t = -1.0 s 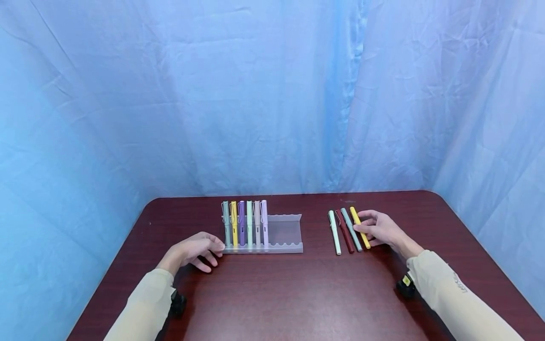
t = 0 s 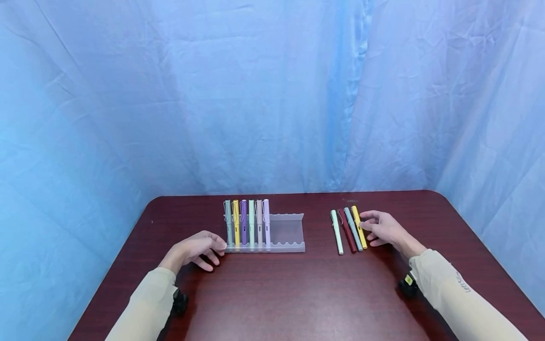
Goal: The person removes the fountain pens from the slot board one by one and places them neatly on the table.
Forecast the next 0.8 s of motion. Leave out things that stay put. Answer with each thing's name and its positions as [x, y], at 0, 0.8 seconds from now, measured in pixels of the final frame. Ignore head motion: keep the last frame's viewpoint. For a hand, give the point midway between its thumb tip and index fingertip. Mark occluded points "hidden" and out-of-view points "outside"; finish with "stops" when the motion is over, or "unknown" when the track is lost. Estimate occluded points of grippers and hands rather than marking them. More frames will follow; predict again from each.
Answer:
right hand: [362, 219] [320, 206]

